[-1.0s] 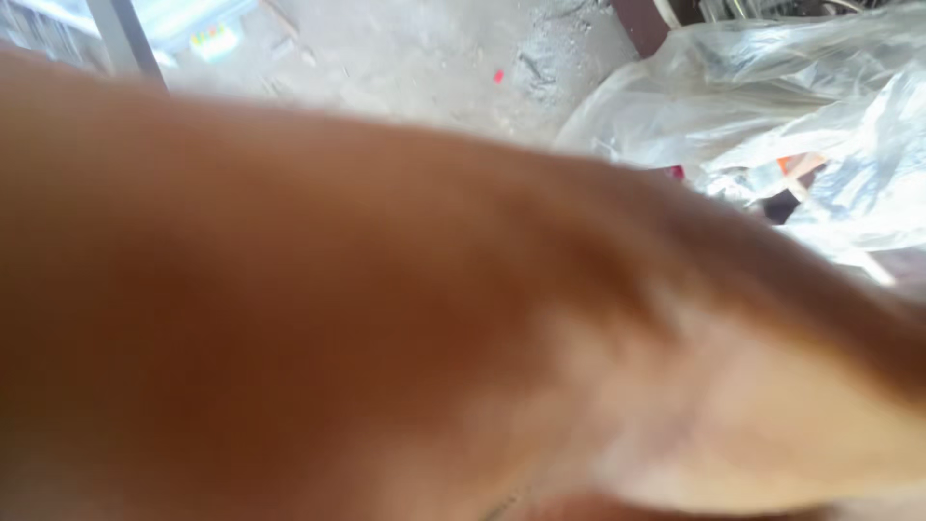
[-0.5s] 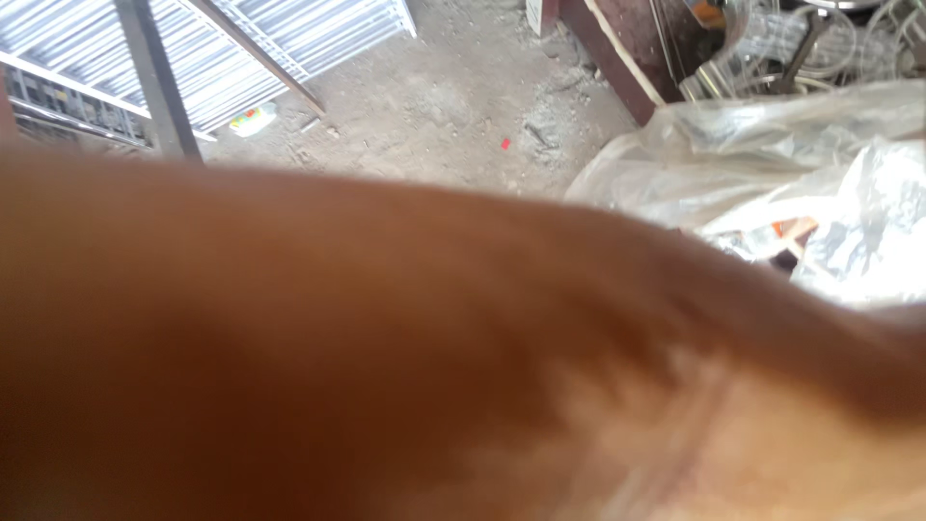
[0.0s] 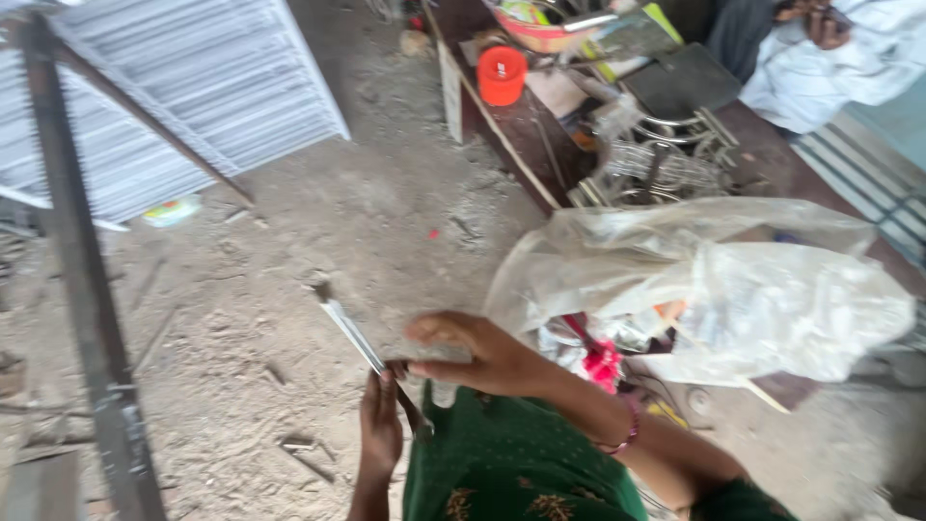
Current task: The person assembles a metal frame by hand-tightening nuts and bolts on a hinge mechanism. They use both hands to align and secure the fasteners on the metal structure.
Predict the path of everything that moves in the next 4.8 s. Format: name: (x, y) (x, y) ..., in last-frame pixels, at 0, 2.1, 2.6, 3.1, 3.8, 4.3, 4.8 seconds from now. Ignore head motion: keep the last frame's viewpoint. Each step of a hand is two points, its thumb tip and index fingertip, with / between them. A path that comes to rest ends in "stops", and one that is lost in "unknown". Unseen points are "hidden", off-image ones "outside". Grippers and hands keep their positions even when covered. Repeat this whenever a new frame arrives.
left hand: (388, 367)/(412, 364) (239, 486)/(230, 473) outside outside outside outside outside

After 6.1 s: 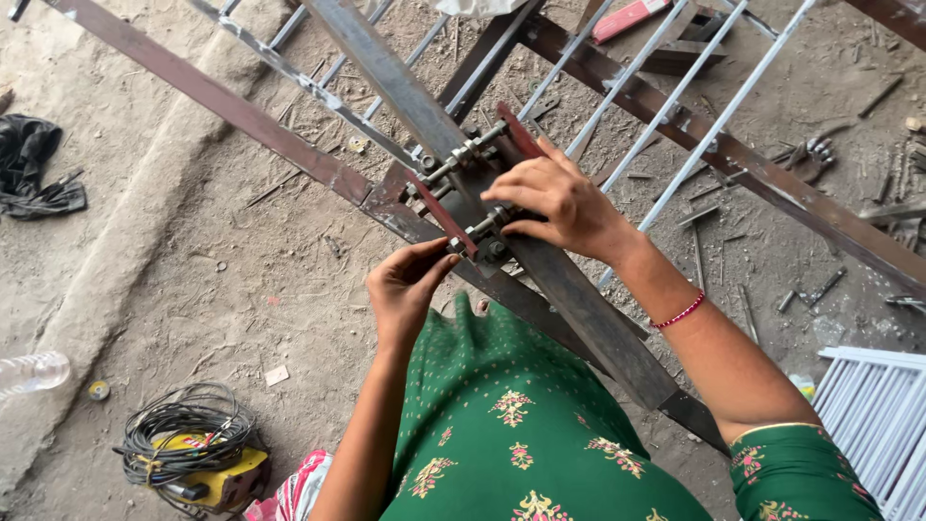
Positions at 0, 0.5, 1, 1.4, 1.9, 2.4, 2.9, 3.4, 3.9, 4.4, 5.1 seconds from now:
left hand: (451, 259)/(445, 241) (450, 261)/(443, 242) (450, 260)/(444, 241) (446, 257)/(448, 249) (438, 259)/(443, 250) (438, 261)/(444, 252) (446, 262)/(450, 252) (456, 262)/(461, 251) stops
right hand: (505, 230)/(489, 201) (515, 222)/(505, 196) (511, 222)/(496, 201) (510, 217)/(506, 212) (499, 236)/(491, 205) (504, 252)/(489, 208) (497, 272)/(487, 222) (502, 270)/(499, 232) (508, 273)/(503, 228) (476, 261)/(490, 218) (485, 275)/(494, 218)

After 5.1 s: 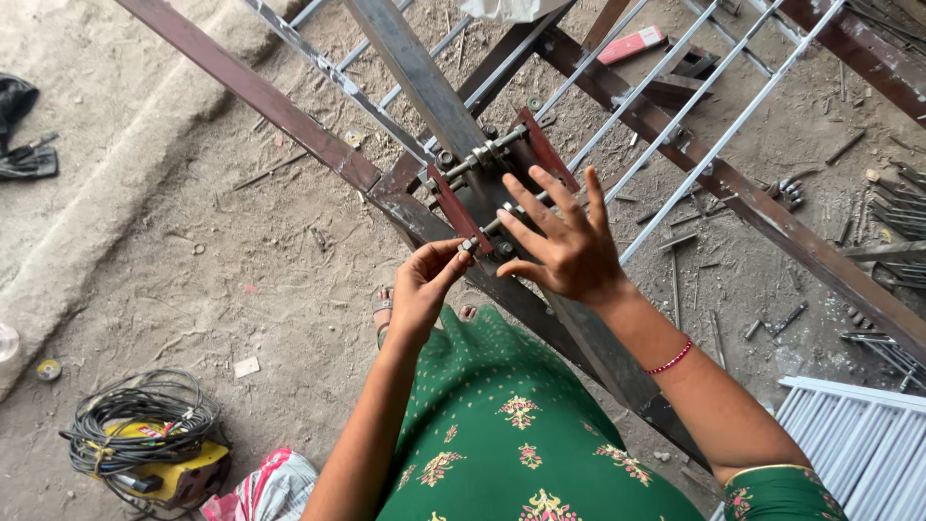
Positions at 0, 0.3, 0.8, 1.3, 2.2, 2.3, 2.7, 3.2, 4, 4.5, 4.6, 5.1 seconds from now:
right hand: (492, 269)/(503, 215) (483, 270)/(492, 208) (514, 260)/(517, 206) (518, 245)/(505, 195) (497, 264)/(497, 207) (501, 272)/(507, 221) (480, 272)/(495, 209) (498, 279)/(510, 219) (492, 262)/(497, 194) (523, 241)/(509, 180) (544, 199)/(538, 152) (557, 193)/(560, 164)

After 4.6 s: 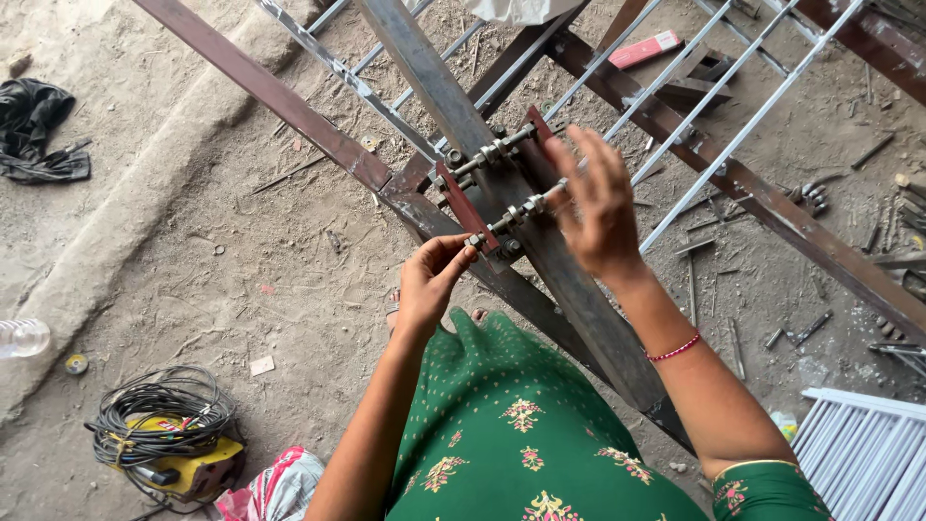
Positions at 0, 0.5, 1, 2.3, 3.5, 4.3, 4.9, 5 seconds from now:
right hand: (551, 197)/(545, 151) (564, 192)/(568, 163) (568, 189)/(569, 156) (525, 221)/(512, 200) (529, 209)/(526, 200) (524, 208)/(521, 211) (529, 240)/(533, 208) (530, 239)/(538, 197)

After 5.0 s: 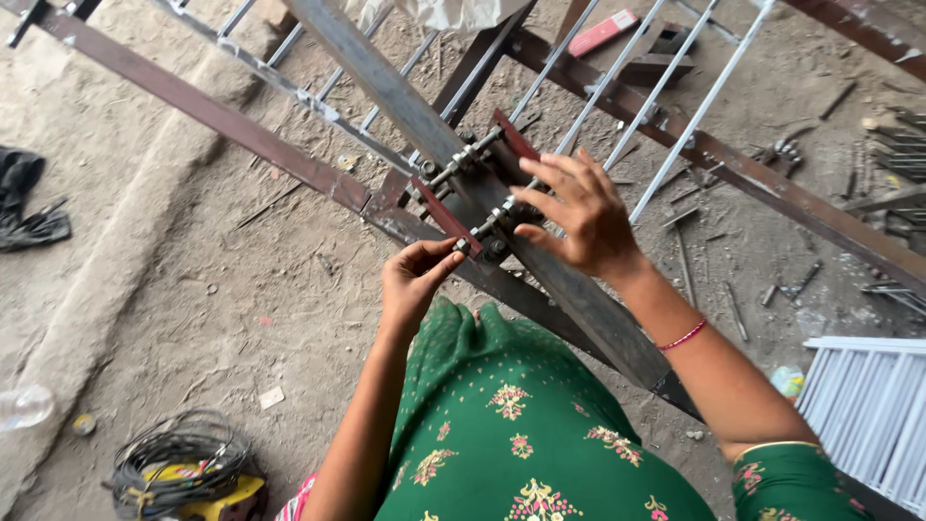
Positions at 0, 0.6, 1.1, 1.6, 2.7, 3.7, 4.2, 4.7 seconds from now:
steel bolt with hex nuts: (499, 214) (506, 215) (508, 221) (510, 214) (505, 214) (517, 192) (519, 192) (510, 186)
left hand: (457, 256)/(455, 243) (463, 258)/(460, 251) (468, 257)/(464, 250) (469, 254)/(464, 246) (467, 258)/(460, 246) (514, 204)/(497, 200) (502, 205)/(498, 201) (501, 197)/(495, 201)
right hand: (514, 236)/(516, 195) (539, 207)/(512, 188) (532, 206)/(528, 204) (542, 200)/(515, 190) (536, 201)/(540, 189) (537, 170)/(527, 168) (530, 169)/(521, 167) (522, 159)/(511, 157)

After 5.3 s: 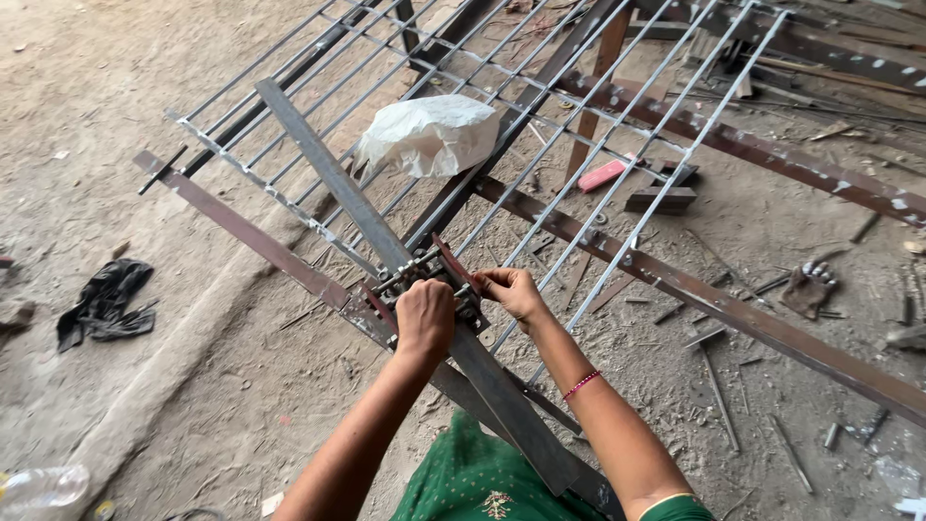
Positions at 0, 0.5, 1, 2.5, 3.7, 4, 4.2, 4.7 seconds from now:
steel bolt with hex nuts: (463, 294) (449, 303) (443, 307) (440, 306) (449, 307) stops
left hand: (460, 302)/(443, 303) (444, 319)/(429, 306) (443, 319)/(432, 302) (444, 306)/(430, 288) (442, 316)/(437, 305) (442, 317)/(438, 307) stops
right hand: (471, 272)/(467, 273) (476, 278)/(480, 263) (457, 311)/(453, 299) (460, 315)/(445, 294) (452, 334)/(463, 300) (468, 330)/(482, 315) (460, 339)/(466, 307) (453, 331)/(462, 304)

